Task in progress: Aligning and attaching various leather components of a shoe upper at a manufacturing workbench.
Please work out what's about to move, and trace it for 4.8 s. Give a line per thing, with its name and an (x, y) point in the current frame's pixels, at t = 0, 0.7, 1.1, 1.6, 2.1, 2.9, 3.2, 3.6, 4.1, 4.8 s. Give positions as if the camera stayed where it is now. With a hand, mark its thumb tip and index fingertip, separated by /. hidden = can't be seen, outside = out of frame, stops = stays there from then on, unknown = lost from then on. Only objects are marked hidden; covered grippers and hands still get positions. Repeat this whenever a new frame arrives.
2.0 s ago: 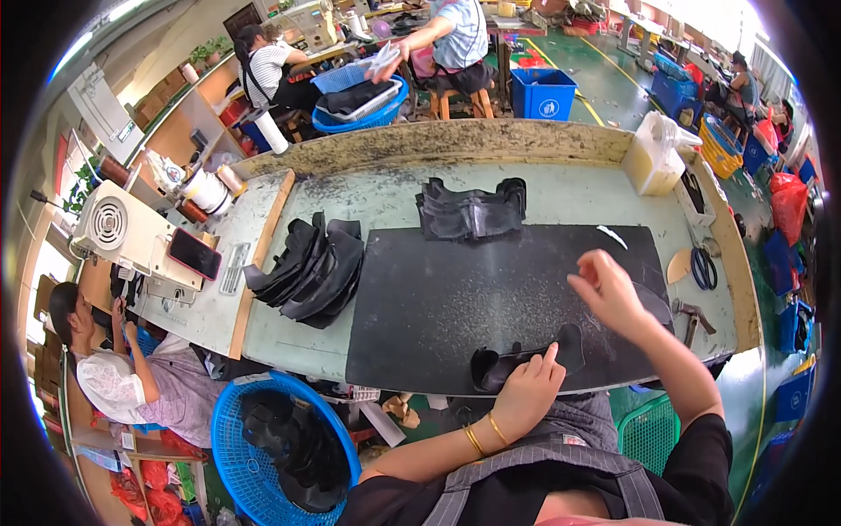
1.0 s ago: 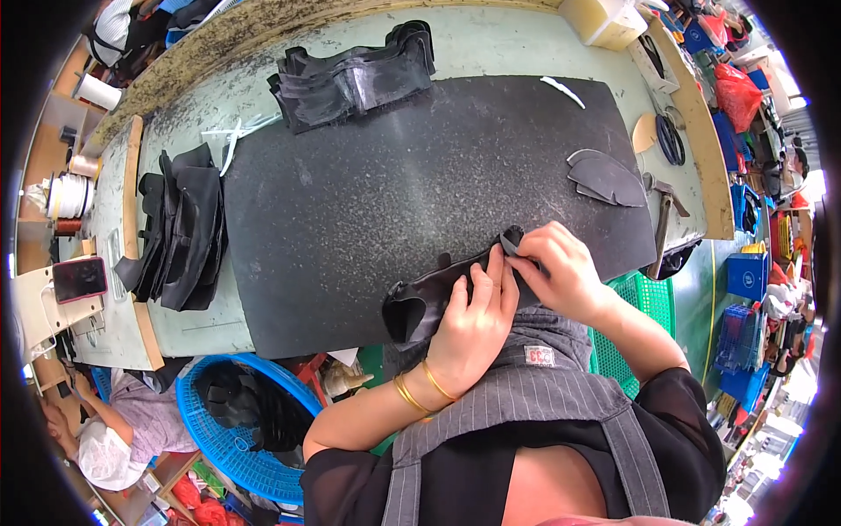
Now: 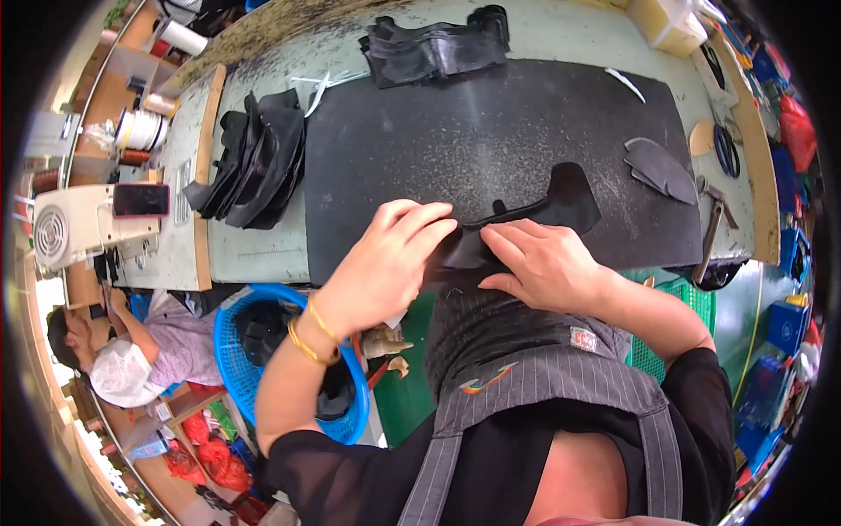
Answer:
black leather shoe upper piece: (506, 230) (487, 234) (492, 230) (490, 228) (500, 226) (508, 230) (509, 227) (510, 233) stops
left hand: (433, 254)/(455, 226) (463, 242)/(466, 224) (454, 219)/(449, 228) (455, 201)/(445, 210) (457, 212)/(448, 218) (446, 233)/(447, 206) (492, 268)/(499, 235) (490, 258)/(497, 247) (496, 269)/(506, 254) (496, 275)/(506, 258)
right hand: (486, 289)/(494, 237) (489, 237)/(497, 234) (472, 264)/(477, 257) (469, 261)/(472, 249) (482, 264)/(475, 235) (470, 263)/(466, 226) (517, 266)/(513, 245) (532, 258)/(528, 248) (547, 282)/(534, 261) (556, 266)/(543, 227)

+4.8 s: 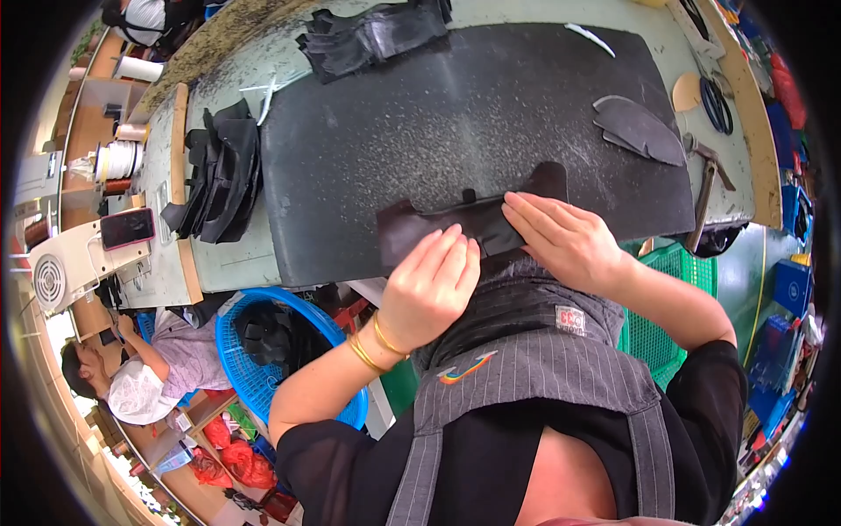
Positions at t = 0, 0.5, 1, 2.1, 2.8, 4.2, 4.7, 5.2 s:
black leather shoe upper piece: (473, 224) (469, 214) (211, 194) (232, 193) stops
grey half-moon heel stiffener: (640, 129) (640, 129) (640, 129) (640, 129) hidden (624, 126) (652, 122) (597, 255)
bundle of pale blue strips: (271, 89) (271, 89) (271, 89) outside (538, 18) stops
single pale blue strip: hidden hidden hidden hidden (568, 108) (558, 54) stops
left hand: (459, 264)/(467, 246) (425, 248)/(446, 229) (269, 151)/(244, 131) outside (600, 76)/(595, 59) (519, 254)/(492, 190) (606, 151)/(609, 106) (556, 284)/(553, 272)
right hand: (526, 248)/(505, 209) (503, 246)/(480, 220) (441, 38)/outside (454, 17)/(462, 12) (586, 84)/(582, 92) (606, 139)/(611, 121) (686, 126)/(683, 122) (604, 245)/(615, 228)

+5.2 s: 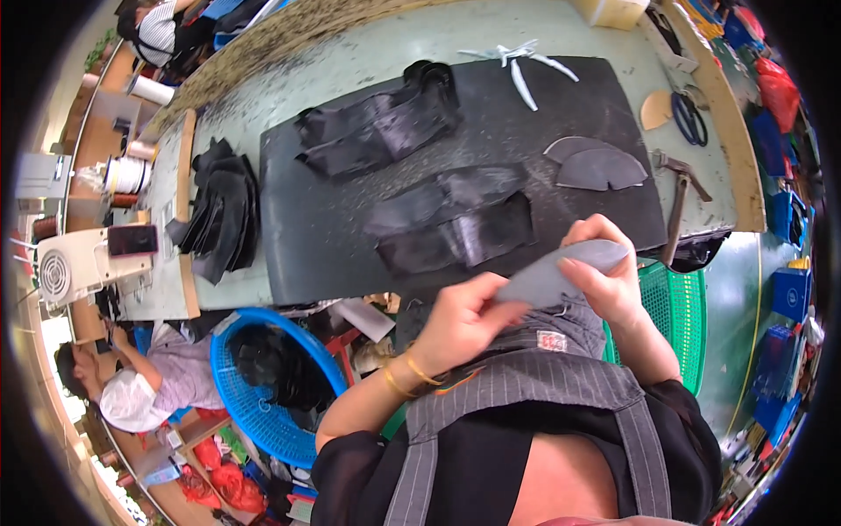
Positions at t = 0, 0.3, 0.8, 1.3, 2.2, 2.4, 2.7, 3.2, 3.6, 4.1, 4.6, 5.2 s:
black leather shoe upper piece: (451, 218) (451, 218) (451, 218) (430, 200) (455, 209) (461, 216) (466, 215) (460, 220) (461, 217) (465, 228) (468, 226) (460, 227)
grey half-moon heel stiffener: (559, 274) (454, 239) (449, 246) (457, 230) (451, 241) (466, 249) (468, 250) (471, 250) (476, 249) (468, 272) (469, 266) (481, 257)
single pale blue strip: (523, 85) (523, 85) (523, 85) (523, 85) (523, 85) (523, 85) (523, 85) (523, 85) (565, 116) (463, 257) (457, 247) (464, 241)
left hand: (518, 302)/(516, 292) (418, 249)/(412, 239) (419, 253)/(413, 241) (439, 263)/(443, 222) (456, 274)/(463, 239) (454, 278)/(465, 243) (463, 284)/(474, 252) (469, 281)/(479, 255) (456, 281)/(460, 251) (464, 302)/(464, 272) (470, 298)/(468, 274) (509, 292)/(474, 246)
right hand: (558, 262)/(570, 245) (468, 228)/(480, 214) (468, 236)/(480, 224) (460, 217)/(469, 210) (497, 274)/(486, 256) (514, 275)/(499, 259) (515, 254)/(510, 240) (526, 113)/(541, 111) (561, 135)/(557, 121) (462, 257)/(462, 248) (480, 248)/(478, 240) (496, 235)/(503, 228)

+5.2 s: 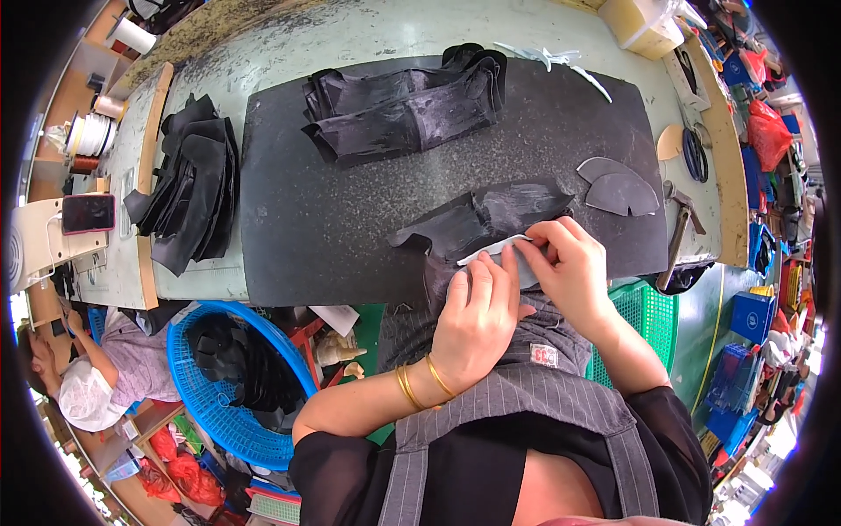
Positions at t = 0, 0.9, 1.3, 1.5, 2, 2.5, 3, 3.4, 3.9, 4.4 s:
black leather shoe upper piece: (482, 230) (482, 220) (496, 258) (494, 259) (483, 264) (484, 266) (484, 262) (485, 263) (487, 266) (510, 267)
left hand: (526, 306)/(500, 254) (485, 273)/(493, 224) (461, 258)/(459, 254) (462, 279)/(462, 266) (451, 274)/(461, 250) (452, 280)/(468, 257) (454, 287)/(465, 268) (462, 299)/(472, 275) (500, 302)/(490, 284) (515, 301)/(515, 280)
right hand: (522, 244)/(529, 239) (511, 245)/(504, 185) (515, 265)/(517, 245) (520, 272)/(520, 245) (514, 285)/(505, 255) (513, 301)/(501, 268) (514, 302)/(495, 269) (512, 304)/(501, 280) (541, 303)/(540, 285) (541, 245)/(545, 244)

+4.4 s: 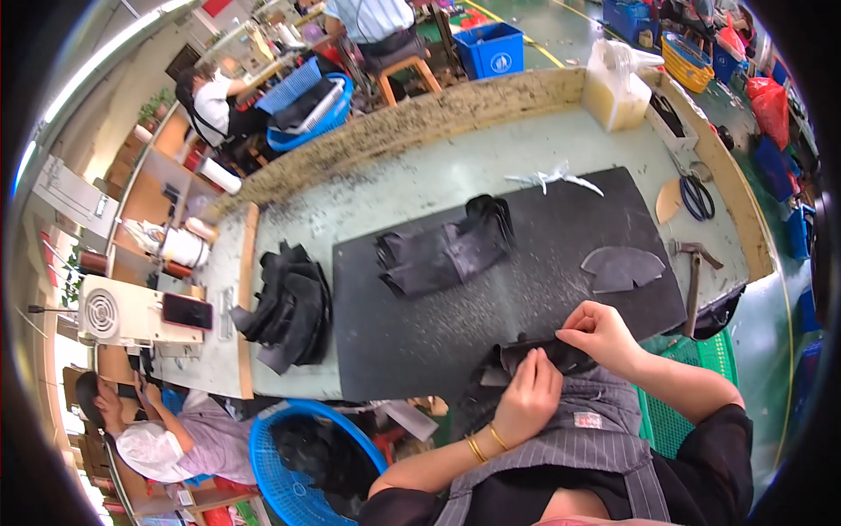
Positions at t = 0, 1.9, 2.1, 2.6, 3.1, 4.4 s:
black leather shoe upper piece: (539, 355) (530, 353) (530, 351) (528, 353) (522, 355) (521, 346)
left hand: (547, 381)/(544, 364) (548, 377)/(554, 344) (547, 370)/(556, 334) (534, 380)/(541, 350) (489, 396)/(497, 379) (468, 364)/(469, 355)
right hand: (559, 332)/(565, 331) (562, 335)/(572, 329) (567, 332)/(581, 331) (556, 384)/(554, 333) (517, 398)/(516, 351) (502, 375)/(495, 360)

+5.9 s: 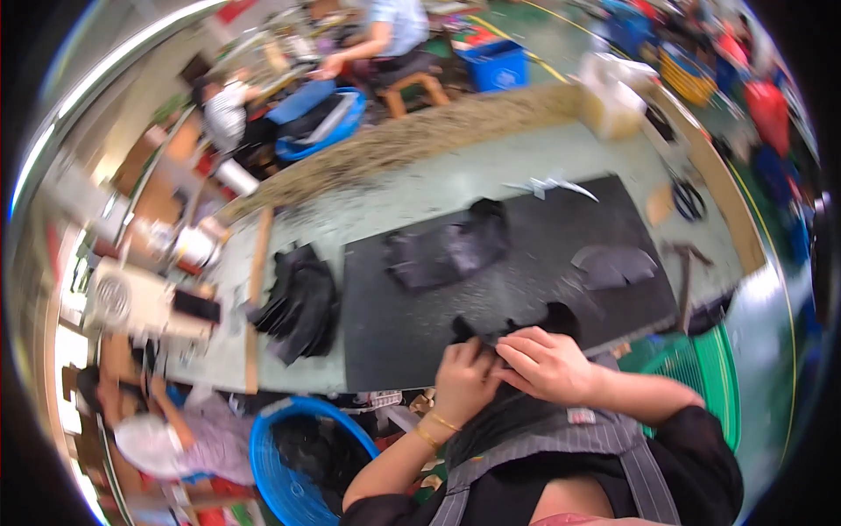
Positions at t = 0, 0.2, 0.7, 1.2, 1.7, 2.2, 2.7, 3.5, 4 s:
bunch of grey half-moon stiffeners: (614, 267) (596, 259) (542, 57) (497, 101) (508, 44) (518, 45) (589, 219) stops
left hand: (494, 366)/(488, 353) (482, 365)/(475, 355) (491, 368)/(485, 358) (491, 361)/(485, 352) (491, 363)/(487, 353) (491, 363)/(487, 352) (491, 366)/(486, 353) (499, 360)/(497, 339) (494, 359)/(491, 342)
right hand: (507, 364)/(511, 355) (611, 268)/(613, 245) (578, 98)/(575, 78) (547, 111)/(528, 88) (526, 85)/(530, 86) (549, 68)/(534, 62) (594, 290)/(600, 265) (512, 335)/(514, 329) (510, 354)/(509, 346)

